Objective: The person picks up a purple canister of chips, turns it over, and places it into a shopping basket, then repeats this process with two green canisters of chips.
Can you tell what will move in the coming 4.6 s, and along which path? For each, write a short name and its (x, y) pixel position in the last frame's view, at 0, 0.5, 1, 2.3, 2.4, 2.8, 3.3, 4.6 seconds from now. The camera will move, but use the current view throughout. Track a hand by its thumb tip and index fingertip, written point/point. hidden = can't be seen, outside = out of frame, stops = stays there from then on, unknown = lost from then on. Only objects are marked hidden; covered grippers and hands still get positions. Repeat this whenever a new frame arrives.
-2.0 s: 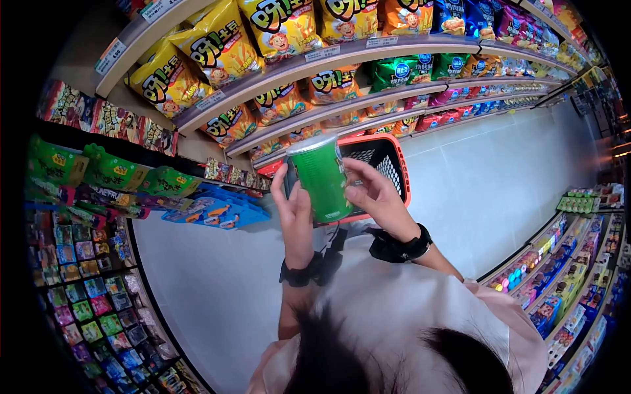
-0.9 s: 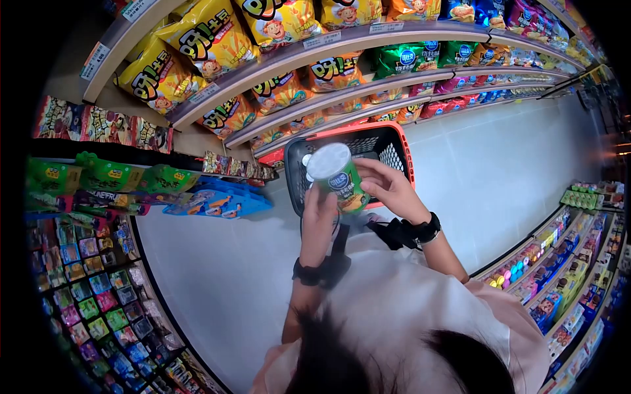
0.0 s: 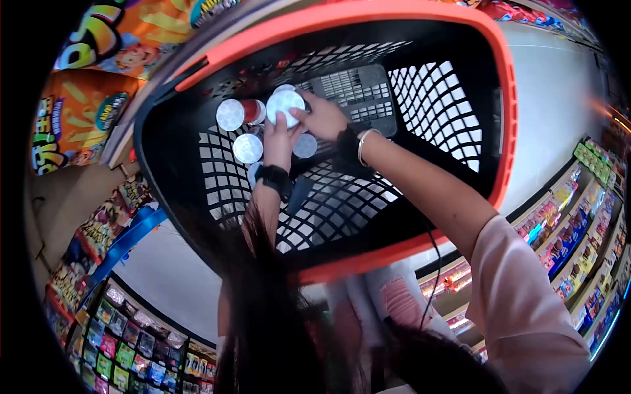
left hand: (279, 111)/(281, 105) (274, 97)/(266, 100) outside unknown
right hand: (290, 112)/(298, 92) (295, 95)/(313, 87) (487, 319)/(470, 307) unknown

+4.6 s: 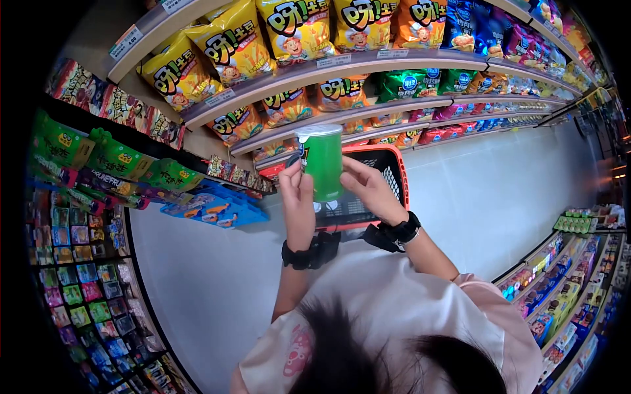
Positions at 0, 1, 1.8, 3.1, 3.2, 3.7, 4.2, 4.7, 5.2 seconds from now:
short green chips canister: (321, 163) (311, 164) (323, 161) (335, 189) (335, 196) (333, 195) stops
left hand: (305, 175)/(300, 164) (304, 177)/(300, 159) (315, 170)/(311, 157) (327, 193)/(318, 180) (329, 199)/(321, 188) (330, 197)/(330, 195) (328, 192)/(326, 191) (324, 192)/(322, 194) (334, 162)/(338, 157)
right hand: (340, 177)/(333, 157) (331, 176)/(325, 154) (347, 174)/(342, 155) (352, 195)/(340, 180) (346, 196)/(342, 184) (337, 193)/(335, 187) (334, 192)/(335, 186) (337, 194)/(348, 188) (356, 171)/(350, 173)

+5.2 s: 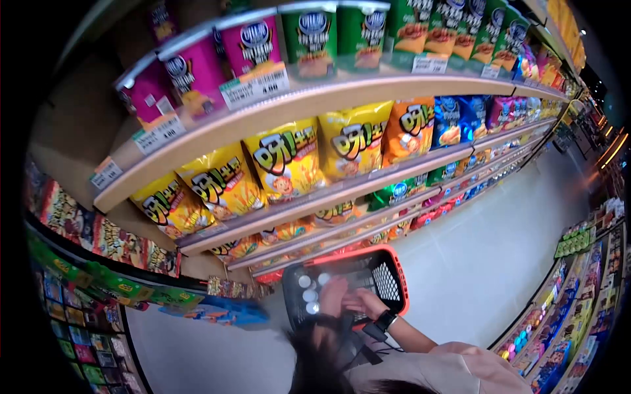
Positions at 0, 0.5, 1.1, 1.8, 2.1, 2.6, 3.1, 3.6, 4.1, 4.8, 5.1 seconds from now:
short green chips canister: (310, 39) (310, 39) (310, 39) (370, 74) (342, 281) (327, 301) (334, 315) (340, 315) (340, 312) stops
left hand: (333, 284)/(336, 277) (235, 51)/(250, 35) outside (428, 88)/outside (341, 308)/(328, 269) (322, 324)/(304, 300) (330, 327)/(313, 306) (319, 324)/(329, 310) (330, 331)/(324, 311) (341, 338)/(322, 308) (337, 334)/(320, 306)
right hand: (355, 291)/(350, 292) (412, 80)/(397, 65) (322, 11)/outside (464, 10)/outside (362, 296)/(354, 244) (338, 313)/(332, 276) (343, 331)/(344, 292) (357, 332)/(347, 306) (356, 326)/(347, 301) (363, 322)/(354, 303) (362, 325)/(356, 303)

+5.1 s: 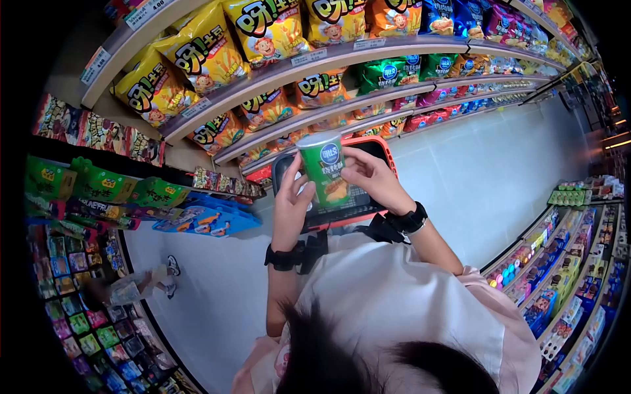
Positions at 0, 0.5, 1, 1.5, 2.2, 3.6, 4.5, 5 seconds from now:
short green chips canister: (325, 170) (326, 173) (320, 172) (325, 181) (328, 177) (330, 187) (337, 190) (329, 210)
left hand: (315, 186)/(298, 155) (314, 185)/(301, 158) (326, 189)/(313, 168) (311, 193)/(313, 174) (333, 194)/(312, 172) (315, 188)/(313, 175) (324, 196)/(327, 190) (325, 210)/(324, 208)
right hand: (343, 175)/(337, 151) (349, 170)/(339, 150) (340, 188)/(339, 155) (351, 177)/(340, 167) (345, 191)/(349, 166) (351, 190)/(344, 172) (347, 189)/(342, 170) (330, 205)/(327, 195)

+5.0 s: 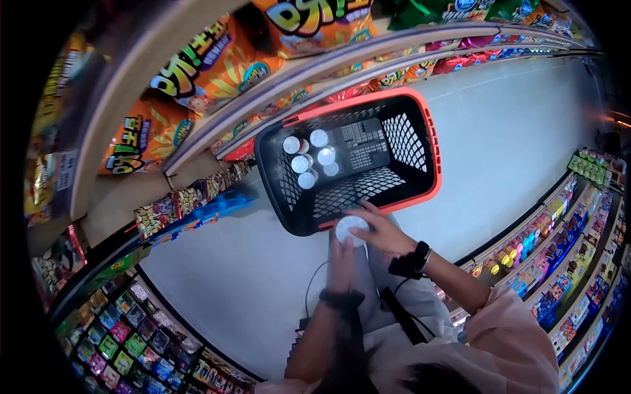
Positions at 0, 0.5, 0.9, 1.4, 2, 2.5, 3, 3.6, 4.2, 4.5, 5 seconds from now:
short green chips canister: (352, 231) (334, 176) stops
left hand: (347, 237)/(343, 225) (327, 171)/(331, 172) (327, 170)/(326, 169) (317, 181)/(319, 181) (273, 244)/(279, 227) unknown
right hand: (355, 232)/(348, 212) (337, 177)/(334, 169) (334, 172)/(338, 162) (348, 176)/(353, 177) (491, 171)/(468, 172) unknown

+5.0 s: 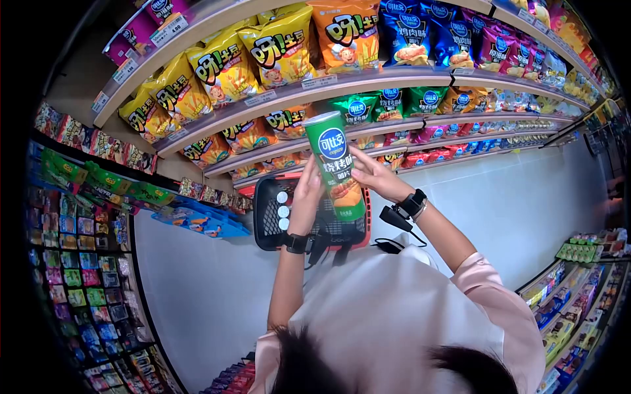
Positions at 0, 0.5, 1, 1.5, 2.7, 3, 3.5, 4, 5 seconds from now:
tall green chips canister: (336, 165) (345, 186) (345, 186) (332, 178) (344, 188) (348, 186) (351, 181) (348, 188) (351, 188)
left hand: (317, 175)/(313, 155) (349, 237)/(332, 189) (350, 238)/(331, 191) (351, 221)/(318, 185) (338, 207)/(341, 191) (341, 205)/(337, 188) (346, 208)/(334, 185) (335, 207)/(332, 186) (345, 204)/(333, 182)
right hand: (352, 170)/(346, 147) (354, 186)/(346, 178) (356, 187)/(351, 174) (343, 183)/(342, 165) (358, 179)/(348, 169) (362, 179)/(353, 167) (363, 175)/(358, 164) (363, 185)/(353, 169) (360, 192)/(358, 171)

